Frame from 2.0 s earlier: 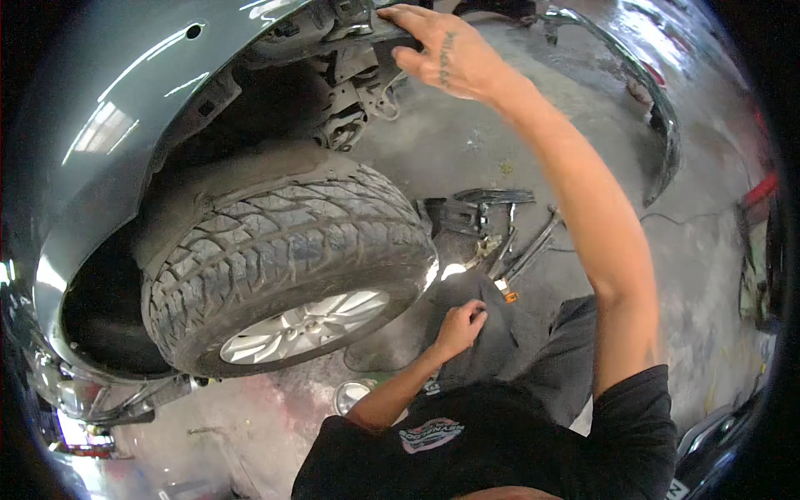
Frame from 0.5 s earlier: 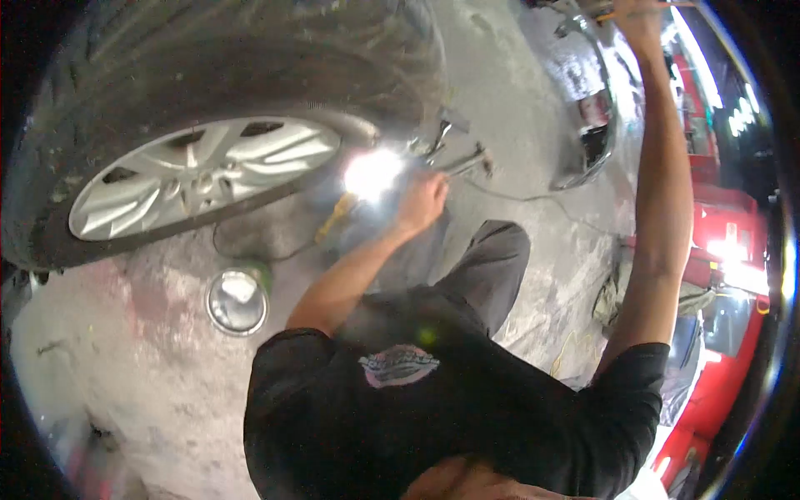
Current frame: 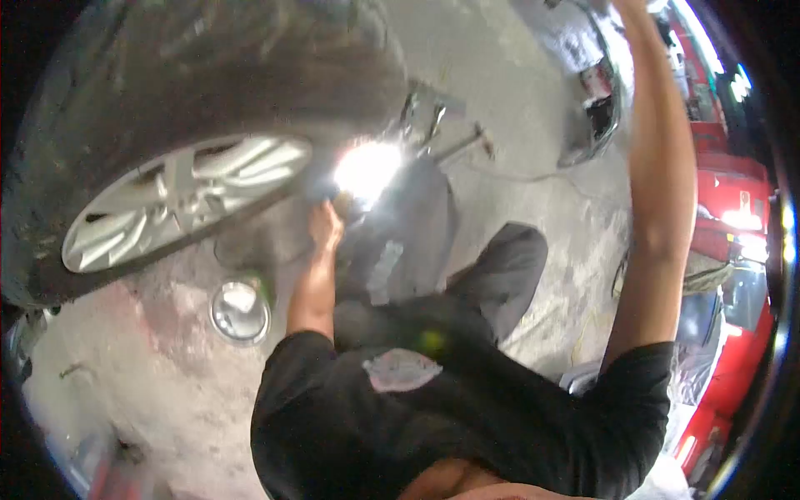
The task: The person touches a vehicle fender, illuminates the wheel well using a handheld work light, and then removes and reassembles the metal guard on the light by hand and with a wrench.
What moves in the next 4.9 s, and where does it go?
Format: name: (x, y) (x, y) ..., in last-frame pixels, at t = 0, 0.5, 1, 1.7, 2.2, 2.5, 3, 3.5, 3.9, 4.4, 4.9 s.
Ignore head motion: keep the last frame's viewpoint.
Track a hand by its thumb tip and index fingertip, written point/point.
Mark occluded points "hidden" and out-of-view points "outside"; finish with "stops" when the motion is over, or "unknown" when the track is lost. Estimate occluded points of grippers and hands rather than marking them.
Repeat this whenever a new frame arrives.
yellow-handled work light with metal guard: (356, 190) (396, 186) (414, 16) hidden hidden hidden hidden hidden hidden hidden hidden
left hand: (334, 216)/(326, 205) (372, 231)/(358, 206) (404, 178)/(436, 138) (286, 26)/(440, 6) (288, 1)/outside unknown

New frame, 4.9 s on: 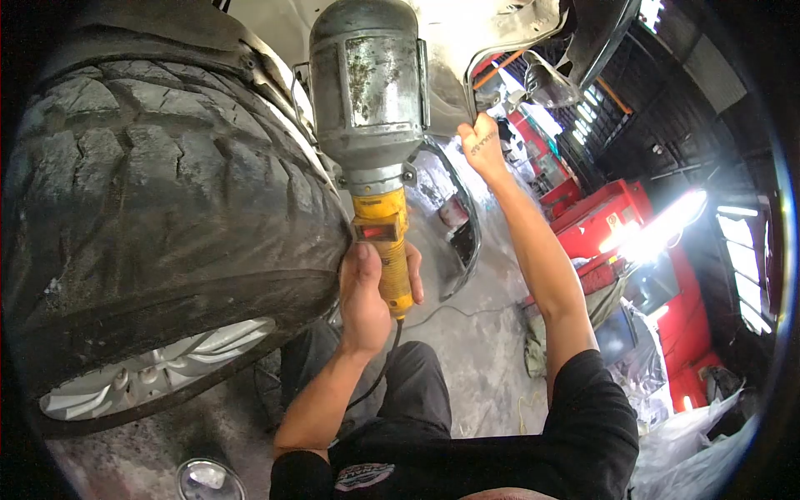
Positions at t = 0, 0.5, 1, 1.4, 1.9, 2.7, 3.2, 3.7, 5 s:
yellow-handled work light with metal guard: (374, 160) (372, 160) (365, 162) (356, 162) (358, 161) (390, 150) (400, 145) (399, 149) (394, 154)
left hand: (358, 241)/(403, 213) (353, 241)/(401, 213) (352, 240)/(399, 211) (347, 241)/(396, 210) (347, 244)/(398, 211) (362, 224)/(414, 201) (369, 215)/(419, 220) (367, 220)/(418, 203) (366, 223)/(416, 203)

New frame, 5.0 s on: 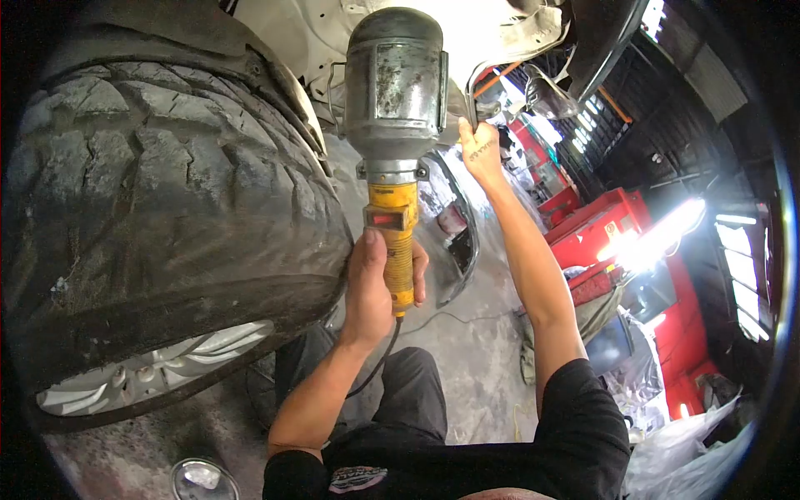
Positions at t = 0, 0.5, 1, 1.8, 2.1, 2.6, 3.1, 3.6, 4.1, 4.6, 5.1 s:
yellow-handled work light with metal guard: (392, 160) (392, 161) (387, 164) (381, 162) (386, 158) (390, 168) (393, 174) (369, 165) (358, 163) stops
left hand: (364, 228)/(414, 209) (367, 225)/(412, 209) (368, 224)/(410, 212) (371, 225)/(407, 214) (375, 225)/(411, 211) (379, 226)/(405, 208) (389, 212)/(415, 203) (373, 192)/(392, 190) (362, 192)/(378, 186) stops
right hand: (458, 118)/(463, 137) (457, 121)/(465, 136) (457, 120)/(465, 135) (466, 128)/(464, 106) (476, 130)/(476, 110) (470, 132)/(468, 108) (461, 126)/(462, 111) (460, 127)/(458, 117) (460, 125)/(460, 126) (462, 126)/(461, 123) (462, 127)/(459, 117)

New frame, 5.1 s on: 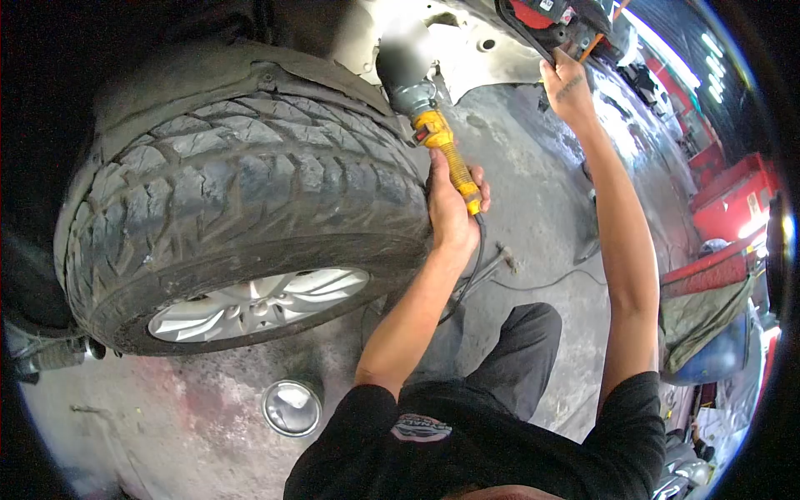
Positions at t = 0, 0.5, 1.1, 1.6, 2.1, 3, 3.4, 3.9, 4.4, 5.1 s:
yellow-handled work light with metal guard: (428, 121) (429, 122) (439, 128) (444, 131) (435, 118) (431, 135) (442, 136) (448, 131) (455, 152) (506, 181)
left hand: (431, 150)/(457, 141) (431, 152)/(459, 145) (441, 155)/(461, 156) (442, 156)/(463, 157) (433, 138)/(453, 138) (433, 158)/(453, 159) (440, 159)/(458, 166) (441, 153)/(461, 157) (467, 184)/(475, 187) (481, 224)/(488, 200)
right hand: (542, 62)/(538, 51) (541, 61)/(535, 48) (548, 67)/(541, 39) (545, 67)/(537, 37) (547, 67)/(538, 39) (548, 67)/(543, 43) (550, 65)/(540, 38) (546, 65)/(535, 37) (546, 97)/(551, 80) (505, 206)/(485, 198)

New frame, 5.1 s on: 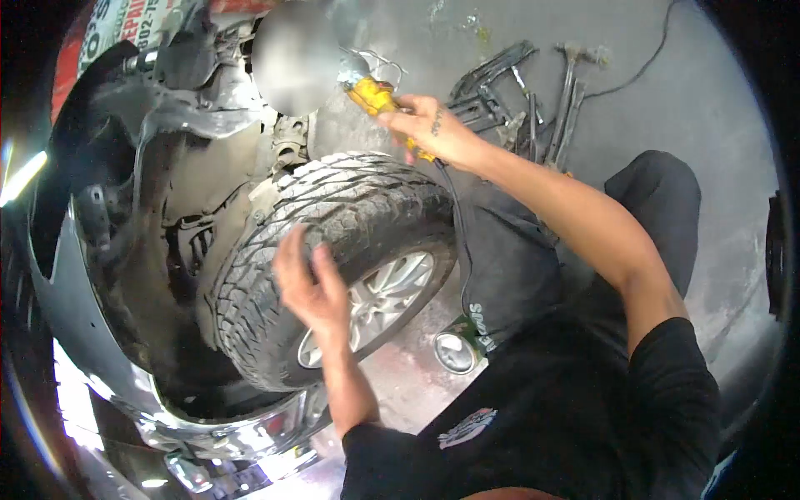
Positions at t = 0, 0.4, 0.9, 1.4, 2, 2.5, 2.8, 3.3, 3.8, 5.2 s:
yellow-handled work light with metal guard: (360, 87) (335, 73) (337, 91) (336, 89) (343, 85) (339, 83) (336, 77) (328, 78) (308, 63) (326, 58)
left hand: (318, 247)/(298, 225) (318, 250)/(290, 227) (320, 240)/(293, 226) (321, 235)/(292, 227) (319, 236)/(292, 226) (320, 235)/(291, 226) (317, 238)/(282, 222) (314, 240)/(290, 223) stops
right hand: (380, 121)/(379, 117) (348, 106)/(345, 117) (344, 122)/(338, 126) (338, 117)/(332, 123) (343, 114)/(340, 120) (342, 111)/(336, 120) (337, 107)/(334, 114) (333, 111)/(327, 114) (327, 107)/(317, 102) (339, 99)/(337, 94)

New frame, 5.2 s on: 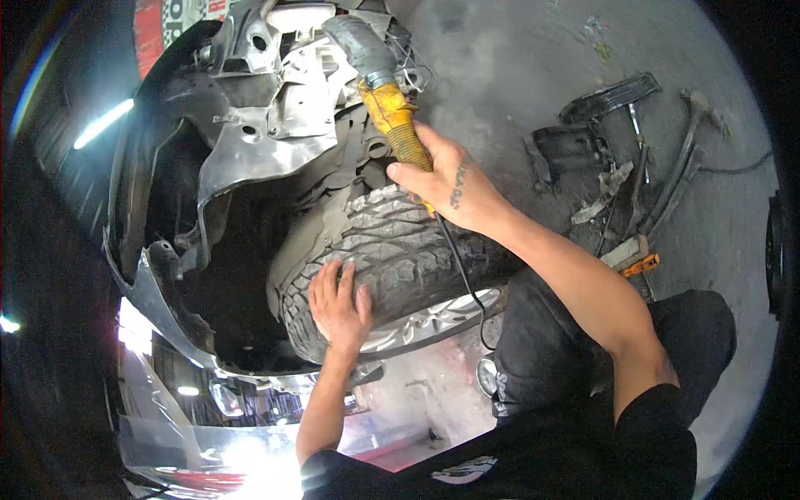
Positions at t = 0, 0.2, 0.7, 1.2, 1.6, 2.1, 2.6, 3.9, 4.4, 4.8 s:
yellow-handled work light with metal guard: (386, 106) (385, 104) (384, 107) (383, 102) (396, 96) (394, 100) (406, 93) (420, 105) (428, 101) (429, 97)
right hand: (395, 169)/(400, 149) (397, 165)/(404, 145) (397, 169)/(404, 157) (397, 166)/(403, 144) (402, 159)/(408, 140) (401, 164)/(404, 138) (411, 152)/(420, 138) (421, 155)/(429, 145) (422, 155)/(434, 144) (421, 151)/(435, 139)

